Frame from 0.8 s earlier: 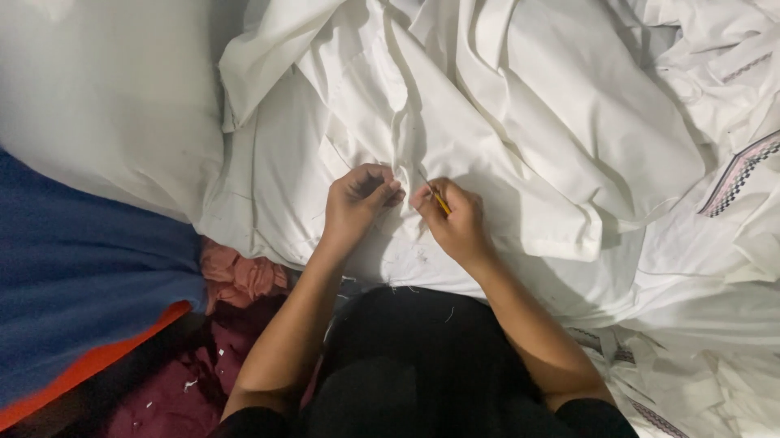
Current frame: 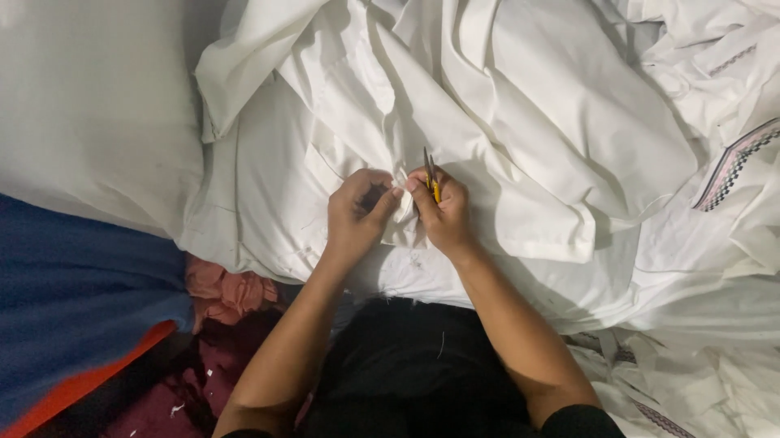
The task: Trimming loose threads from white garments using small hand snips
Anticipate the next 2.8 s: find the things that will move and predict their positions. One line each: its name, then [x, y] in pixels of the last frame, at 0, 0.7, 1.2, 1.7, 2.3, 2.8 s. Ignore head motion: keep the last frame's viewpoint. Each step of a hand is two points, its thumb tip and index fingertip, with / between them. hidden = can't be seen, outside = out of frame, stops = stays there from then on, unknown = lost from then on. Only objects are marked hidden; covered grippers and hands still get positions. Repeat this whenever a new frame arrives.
yellow-handled thread snips: [433, 179] [422, 184] [456, 164] [477, 157] [443, 165] [470, 153]
plain white garment: [463, 112] [466, 109] [457, 121] [456, 119] [454, 129] [460, 122]
left hand: [400, 189]/[391, 185] [404, 193]/[393, 193] [410, 200]/[401, 182] [399, 195]/[394, 171] [408, 186]/[402, 183] [378, 183]/[385, 191]
right hand: [411, 178]/[407, 184] [406, 181]/[405, 186] [434, 169]/[428, 171] [452, 159]/[446, 161] [421, 173]/[418, 178] [443, 163]/[441, 163]

